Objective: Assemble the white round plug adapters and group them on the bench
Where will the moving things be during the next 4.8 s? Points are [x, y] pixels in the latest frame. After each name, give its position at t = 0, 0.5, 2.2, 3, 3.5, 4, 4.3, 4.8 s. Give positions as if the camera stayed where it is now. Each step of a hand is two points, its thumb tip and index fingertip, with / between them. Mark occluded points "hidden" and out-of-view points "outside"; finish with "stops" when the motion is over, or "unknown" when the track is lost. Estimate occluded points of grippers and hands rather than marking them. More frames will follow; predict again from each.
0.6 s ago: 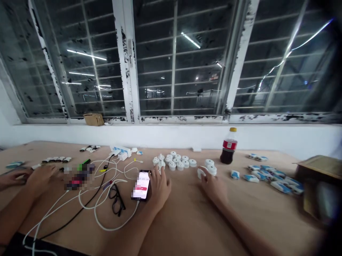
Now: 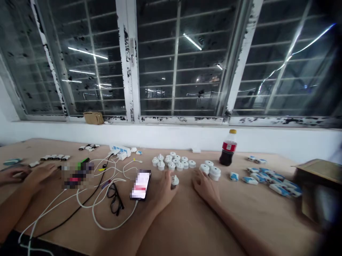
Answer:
white round adapter body: [175, 181] [177, 182] [178, 182] [179, 187] [177, 185] [177, 188] [177, 186] [179, 192]
white round adapter cap: [192, 164] [191, 162] [185, 182] [183, 188] [182, 187] [183, 190] [181, 188] [184, 194]
left hand: [174, 186]/[174, 173] [182, 190]/[179, 179] [185, 190]/[182, 176] [174, 179]/[176, 182] [172, 175]/[175, 190] [177, 185]/[179, 185] [172, 179]/[176, 181] [178, 187]/[181, 187]
right hand: [195, 178]/[193, 171] [192, 170]/[189, 162] [184, 182]/[180, 181] [181, 186]/[181, 189] [180, 191]/[178, 185] [183, 178]/[181, 199] [180, 184]/[176, 189] unknown

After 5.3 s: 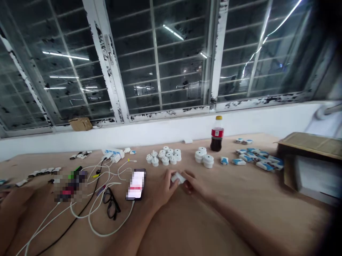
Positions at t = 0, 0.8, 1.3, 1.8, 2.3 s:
white round adapter body: [176, 178] [197, 165] [200, 163] stops
white round adapter cap: [181, 178] [197, 162] [199, 159] stops
left hand: [177, 181]/[177, 175] [175, 185]/[178, 181] stops
right hand: [178, 171]/[183, 178] [186, 175]/[187, 171] [183, 171]/[179, 165] [180, 161]/[175, 154] [177, 154]/[176, 147]

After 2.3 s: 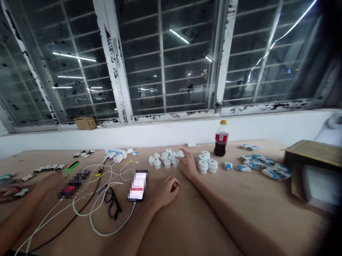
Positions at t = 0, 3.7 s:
white round adapter body: [175, 162] [178, 182]
white round adapter cap: [181, 154] [184, 182]
left hand: [177, 188]/[180, 187] [179, 186]/[180, 174]
right hand: [180, 158]/[180, 150] [183, 170]/[182, 187]

